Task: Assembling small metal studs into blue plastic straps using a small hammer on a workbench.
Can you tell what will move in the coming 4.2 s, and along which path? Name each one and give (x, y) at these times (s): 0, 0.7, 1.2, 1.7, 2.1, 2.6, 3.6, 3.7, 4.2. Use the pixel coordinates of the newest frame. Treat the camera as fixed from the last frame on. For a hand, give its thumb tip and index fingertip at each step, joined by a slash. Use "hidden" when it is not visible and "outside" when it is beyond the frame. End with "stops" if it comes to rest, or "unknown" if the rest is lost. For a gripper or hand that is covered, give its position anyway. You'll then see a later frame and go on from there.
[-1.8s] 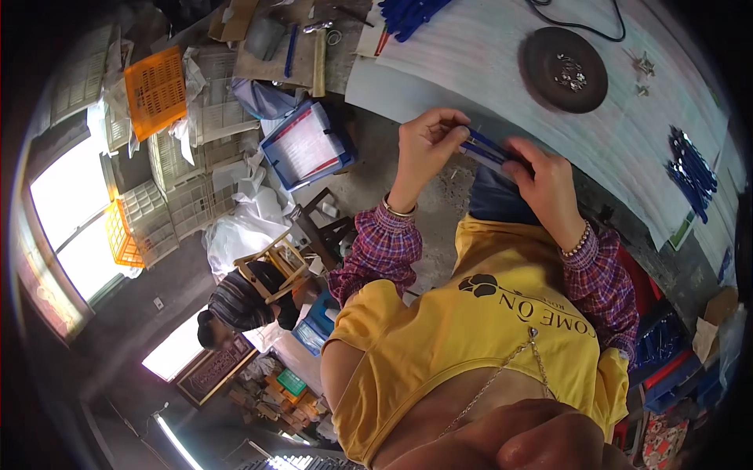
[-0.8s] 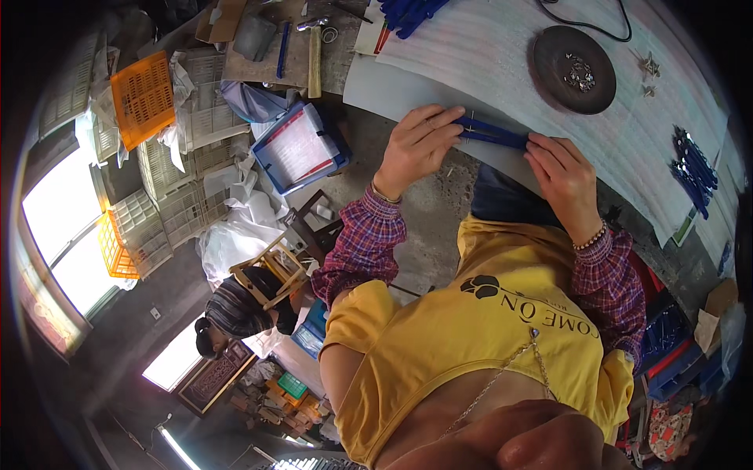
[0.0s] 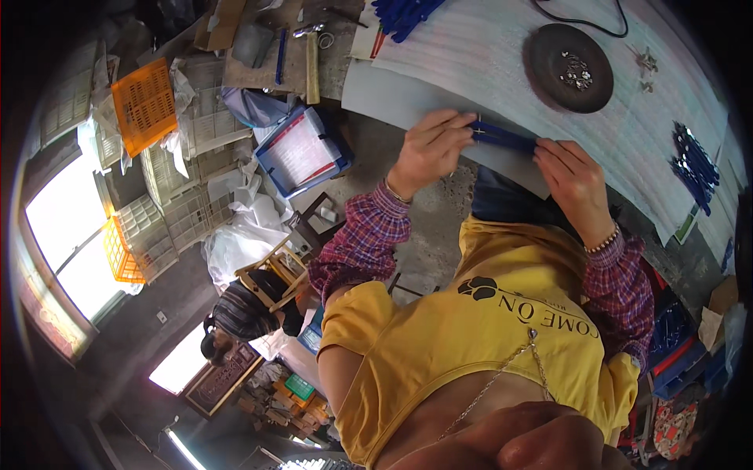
pair of blue plastic straps joined by a metal pin: (501, 136) (475, 133) (474, 133) (471, 133) (488, 136) (477, 131) stops
left hand: (463, 137)/(463, 133) (438, 138)/(438, 130) (441, 138)/(439, 129) (438, 137)/(436, 128) (450, 136)/(450, 132) (437, 135)/(438, 131) (440, 138)/(442, 134) stops
right hand: (544, 164)/(542, 151) (520, 156)/(517, 143) (524, 160)/(516, 145) (522, 157)/(514, 144) (534, 162)/(531, 153) (521, 153)/(517, 143) stops

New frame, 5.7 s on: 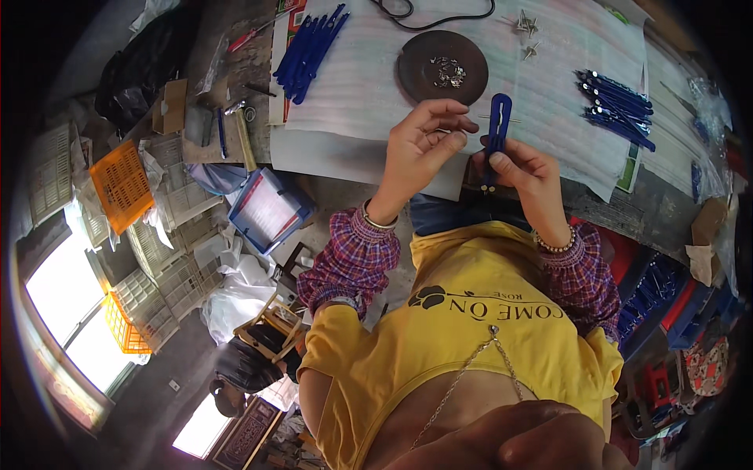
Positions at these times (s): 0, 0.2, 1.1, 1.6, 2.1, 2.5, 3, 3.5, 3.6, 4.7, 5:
pair of blue plastic straps joined by a metal pin: (495, 139) (493, 139) (484, 146) (484, 154) (477, 156) (472, 161) (467, 163) (474, 164) (474, 163) (474, 153) (472, 163)
left hand: (464, 139)/(461, 107) (475, 140)/(469, 102) (489, 142)/(476, 95) (491, 139)/(476, 105) (480, 137)/(471, 109) (473, 142)/(471, 112) (471, 146)/(465, 117) (475, 141)/(471, 115) (475, 142)/(473, 115) (477, 149)/(472, 119) (474, 152)/(470, 123)
right hand: (493, 156)/(481, 144) (492, 157)/(480, 143) (483, 163)/(476, 146) (481, 172)/(474, 158) (476, 176)/(469, 166) (474, 180)/(465, 172) (470, 183)/(462, 175) (475, 182)/(466, 173) (476, 181)/(466, 172) (476, 175)/(470, 166) (472, 178)/(463, 170)

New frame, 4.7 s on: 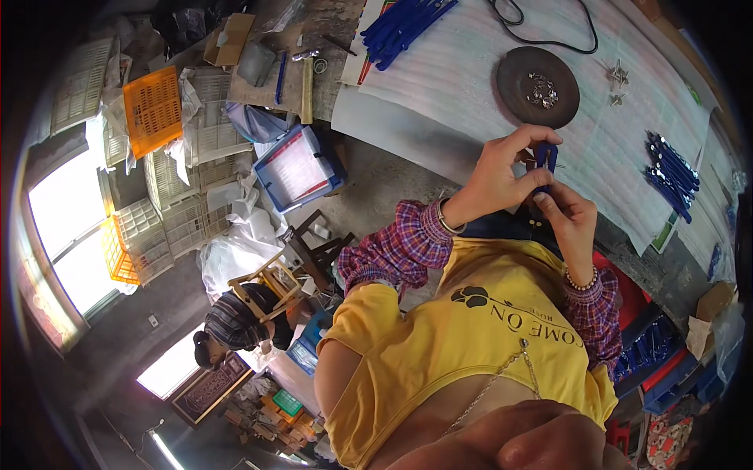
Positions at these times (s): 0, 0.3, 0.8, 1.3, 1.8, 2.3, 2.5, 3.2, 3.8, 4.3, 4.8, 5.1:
pair of blue plastic straps joined by a metal pin: (542, 174) (539, 182) (535, 183) (534, 185) (532, 185) (532, 184) (532, 181) (530, 185) (532, 184) (532, 184) (529, 189) (533, 195)
left hand: (548, 171)/(552, 142) (543, 173)/(548, 145) (546, 173)/(546, 144) (543, 169)/(544, 144) (538, 172)/(541, 145) (538, 174)/(542, 144) (543, 172)/(546, 141) (534, 169)/(537, 137) (540, 174)/(542, 139) (537, 173)/(538, 136) (532, 181)/(535, 142) (532, 194)/(544, 153)

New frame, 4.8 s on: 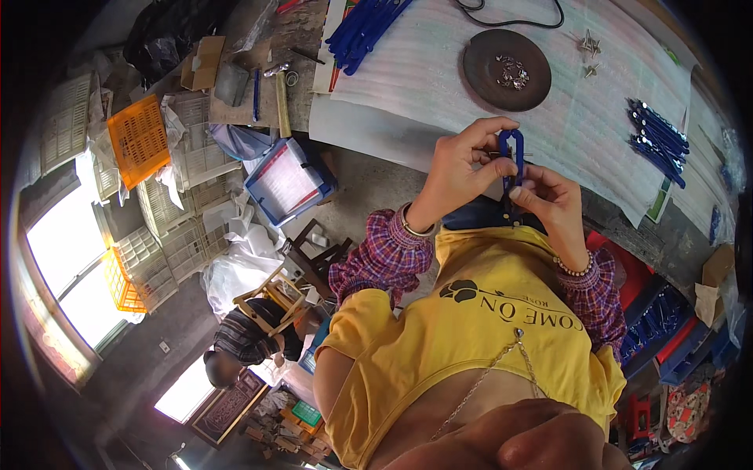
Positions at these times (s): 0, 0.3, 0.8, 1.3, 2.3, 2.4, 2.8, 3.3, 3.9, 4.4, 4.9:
pair of blue plastic straps joined by a metal pin: (512, 174) (516, 180) (529, 208) (525, 185) (443, 145) (443, 145) (442, 145) (461, 150) (469, 151) (466, 151) (453, 150)
left hand: (513, 166)/(512, 126) (515, 179)/(521, 136) (501, 169)/(520, 141) (528, 193)/(536, 145) (412, 148)/(412, 139) (413, 152)/(413, 144) (412, 154)/(409, 148) (428, 155)/(426, 151) (432, 156)/(433, 151) (428, 155)/(431, 152) (418, 156)/(423, 151)
right hand: (517, 189)/(513, 173) (527, 174)/(522, 158) (535, 196)/(528, 189) (534, 179)/(533, 165) (485, 163)/(483, 150) (485, 165)/(483, 153) (482, 163)/(479, 151) (500, 166)/(497, 154) (510, 167)/(505, 157) (507, 167)/(503, 156) (499, 168)/(493, 157)

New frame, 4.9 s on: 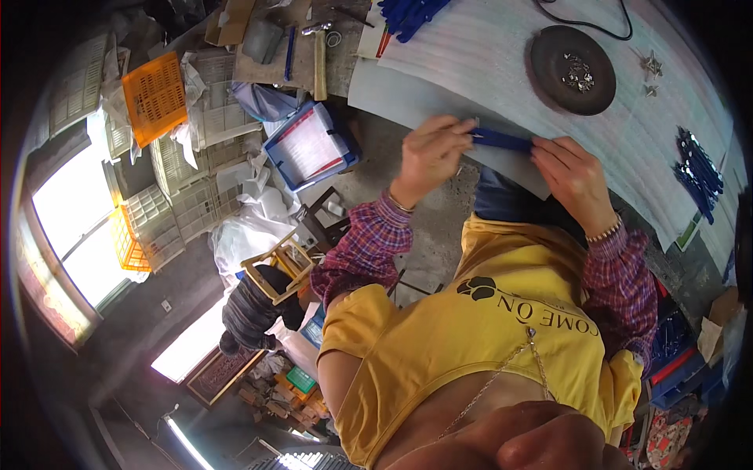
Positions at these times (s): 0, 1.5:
pair of blue plastic straps joined by a metal pin: (500, 140) (522, 150)
left hand: (461, 140)/(468, 135) (484, 149)/(492, 144)
right hand: (544, 165)/(541, 154) (560, 172)/(559, 162)

